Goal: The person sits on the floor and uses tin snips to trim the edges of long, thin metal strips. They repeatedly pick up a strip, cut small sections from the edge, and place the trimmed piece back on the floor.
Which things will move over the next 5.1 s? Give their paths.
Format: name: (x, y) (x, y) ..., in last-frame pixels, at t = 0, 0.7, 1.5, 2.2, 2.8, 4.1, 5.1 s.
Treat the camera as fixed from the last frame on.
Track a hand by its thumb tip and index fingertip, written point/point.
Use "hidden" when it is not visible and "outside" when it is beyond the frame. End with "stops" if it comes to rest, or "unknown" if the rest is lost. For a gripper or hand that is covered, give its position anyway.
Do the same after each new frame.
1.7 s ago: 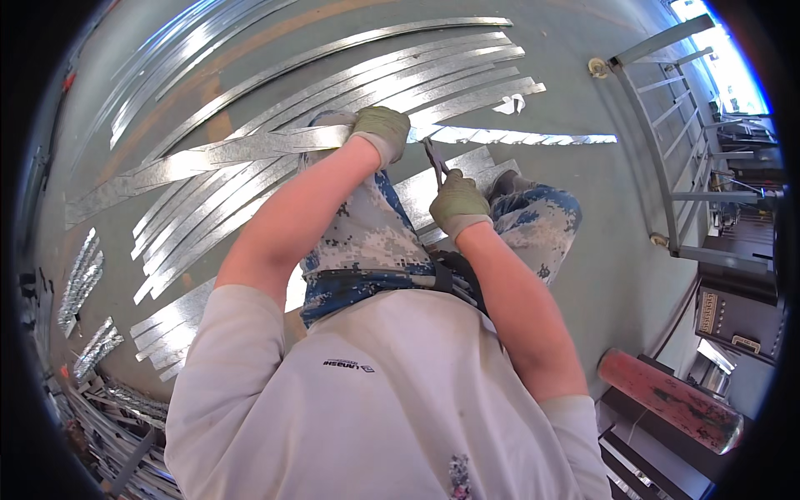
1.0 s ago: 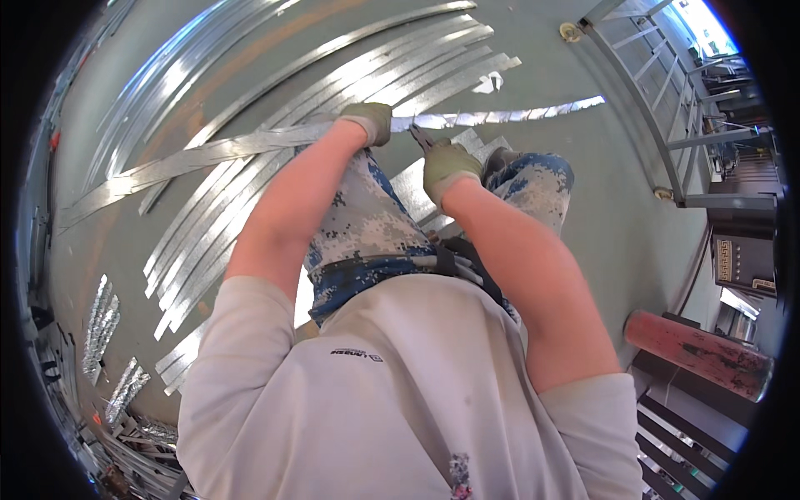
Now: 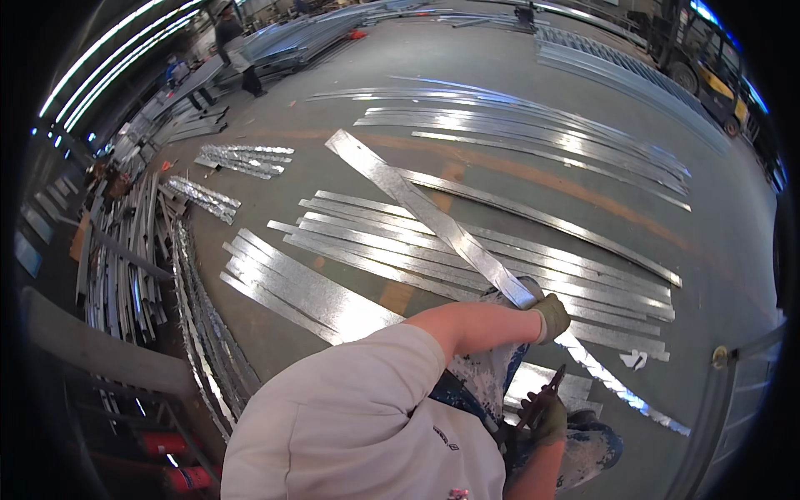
long notched metal strip: (520, 295) (512, 292) (516, 286) (519, 299) (512, 291) (546, 335) (546, 333)
tin snips: (548, 391) (541, 394) (548, 388) (558, 379) (556, 381) (547, 386) (543, 389)
left hand: (545, 333)/(549, 327) (537, 322)/(540, 317) (541, 324)/(543, 318) (544, 336)/(547, 332) (533, 325)/(535, 323) stops
right hand: (542, 395)/(544, 388) (537, 392)/(539, 386) (543, 387)/(544, 383) (558, 375)/(564, 362) (553, 379)/(558, 367) (538, 388)/(540, 384) (532, 391)/(533, 388)

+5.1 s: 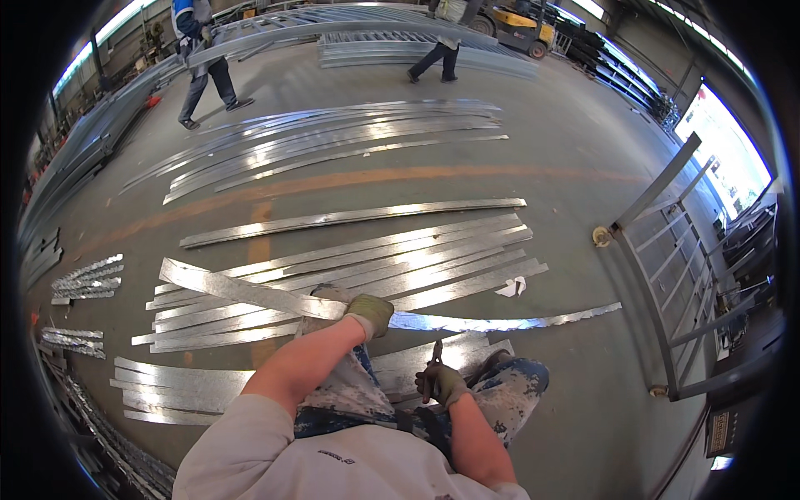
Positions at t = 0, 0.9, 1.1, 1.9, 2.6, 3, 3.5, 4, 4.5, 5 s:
tin snips: (434, 364) (429, 363) (428, 365) (428, 368) (430, 364) (425, 362) (417, 354) (416, 354) (420, 355) (433, 344)
left hand: (382, 325)/(380, 316) (380, 326)/(377, 312) (379, 324)/(377, 311) (377, 330)/(379, 310) (388, 315)/(391, 306) (383, 314)/(385, 304) (392, 318)/(391, 303) (387, 314)/(390, 305) (388, 316)/(391, 307) (391, 315)/(394, 310)
right hand: (424, 371)/(424, 368) (414, 371)/(418, 367) (412, 373)/(416, 371) (414, 378)/(415, 375) (415, 377)/(419, 371) (412, 377)/(415, 368) (404, 374)/(406, 361) (404, 373)/(408, 360) (407, 373)/(408, 360) (435, 370)/(448, 357)

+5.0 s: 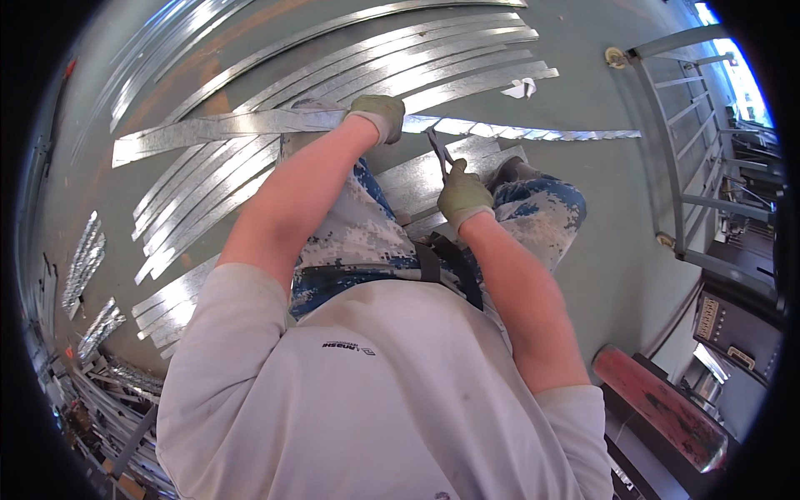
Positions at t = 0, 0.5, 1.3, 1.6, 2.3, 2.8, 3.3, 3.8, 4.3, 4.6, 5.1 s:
long notched metal strip: (412, 124) (428, 126) (417, 122) (415, 121) (418, 120) (422, 120) (422, 121) (427, 122) (426, 119) (453, 121) (449, 124)
tin snips: (442, 156) (453, 157) (442, 155) (440, 178) (423, 171) (424, 172) (426, 171) (437, 155) (438, 155) (449, 158) (435, 182)
left hand: (386, 127)/(389, 121) (395, 128)/(399, 120) (376, 126)/(380, 119) (373, 127)/(377, 116) (375, 130)/(378, 113) (376, 132)/(380, 113) (376, 129)/(381, 114) (380, 128)/(382, 117) (361, 128)/(362, 112) (372, 136)/(371, 118) (385, 134)/(383, 120)
right hand: (450, 189)/(463, 171) (463, 189)/(473, 166) (449, 189)/(465, 162) (437, 205)/(440, 192) (411, 202)/(412, 186) (410, 201)/(413, 183) (412, 201)/(411, 182) (446, 190)/(457, 173) (447, 190)/(457, 168) (455, 188)/(465, 169) (422, 207)/(424, 196)

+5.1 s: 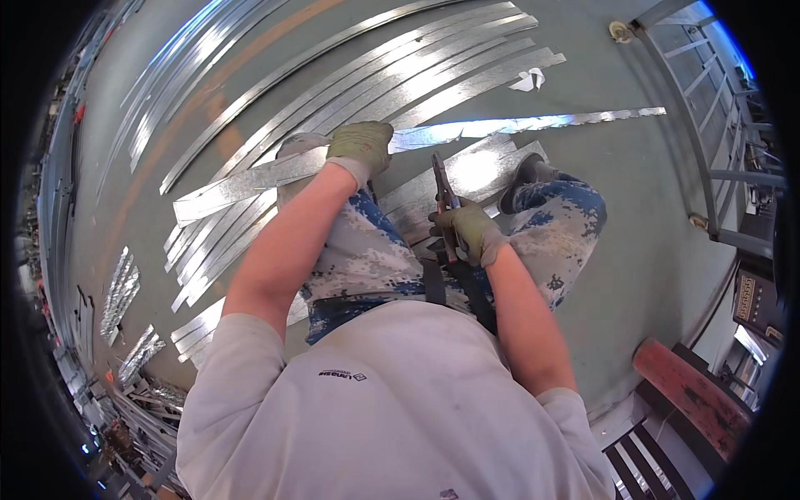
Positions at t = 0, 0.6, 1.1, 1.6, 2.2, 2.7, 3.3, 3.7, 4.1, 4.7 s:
tin snips: (445, 194) (429, 188) (428, 188) (429, 187) (437, 169) (443, 172) (439, 166) (438, 171) (430, 197) (421, 193)
right hand: (433, 222)/(436, 210) (421, 220)/(421, 203) (420, 227)/(421, 202) (421, 220)/(416, 199) (447, 210)/(460, 191) (453, 209)/(466, 182) (452, 198)/(468, 173) (452, 210)/(466, 181) (426, 227)/(423, 218) (412, 223)/(410, 203)

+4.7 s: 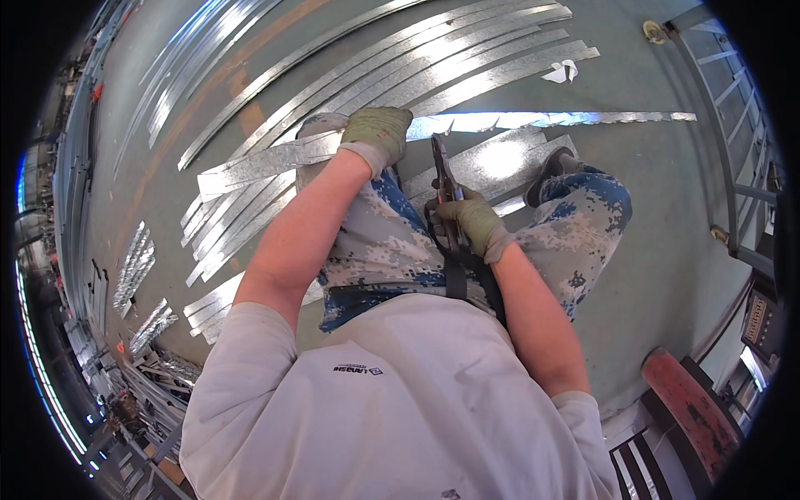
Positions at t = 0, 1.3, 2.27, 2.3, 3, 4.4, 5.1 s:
long notched metal strip: (492, 121) (497, 125) (518, 119) (518, 120) (518, 117) (518, 121) (515, 135)
tin snips: (446, 180) (456, 164) (479, 154) (479, 155) (448, 179) (452, 163) (460, 151)
left hand: (400, 145)/(401, 122) (401, 135)/(409, 123) (405, 139)/(401, 121) (406, 139)/(401, 121) (405, 141)/(405, 120) (405, 133)/(413, 119) (416, 133)/(420, 123)
right hand: (435, 210)/(435, 190) (461, 201)/(473, 181) (488, 193)/(500, 170) (487, 195)/(498, 174) (441, 207)/(441, 198) (450, 200)/(464, 176) (474, 193)/(492, 165)

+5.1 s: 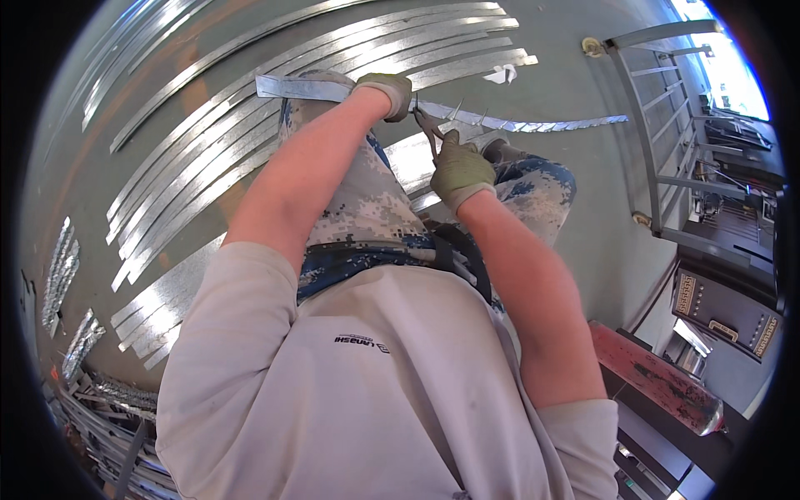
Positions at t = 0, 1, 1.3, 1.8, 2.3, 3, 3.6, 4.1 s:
long notched metal strip: (481, 120) (491, 109) (489, 110) (490, 105) (492, 104) (494, 107) (496, 112) (519, 112)
tin snips: (430, 130) (431, 134) (427, 136) (425, 159) (415, 151) (413, 147) (413, 140) (424, 135)
left hand: (390, 110)/(392, 102) (363, 108)/(372, 91) (347, 106)/(354, 92) (349, 106)/(356, 92) (352, 108)/(358, 90) (355, 110)/(359, 97) (358, 107)/(362, 91) (346, 112)/(347, 89)
right hand: (442, 169)/(458, 145) (442, 173)/(446, 142) (442, 170)/(449, 138) (423, 186)/(420, 176) (407, 176)/(402, 160) (410, 178)/(415, 154) (417, 161)/(426, 148) (434, 168)/(440, 148)

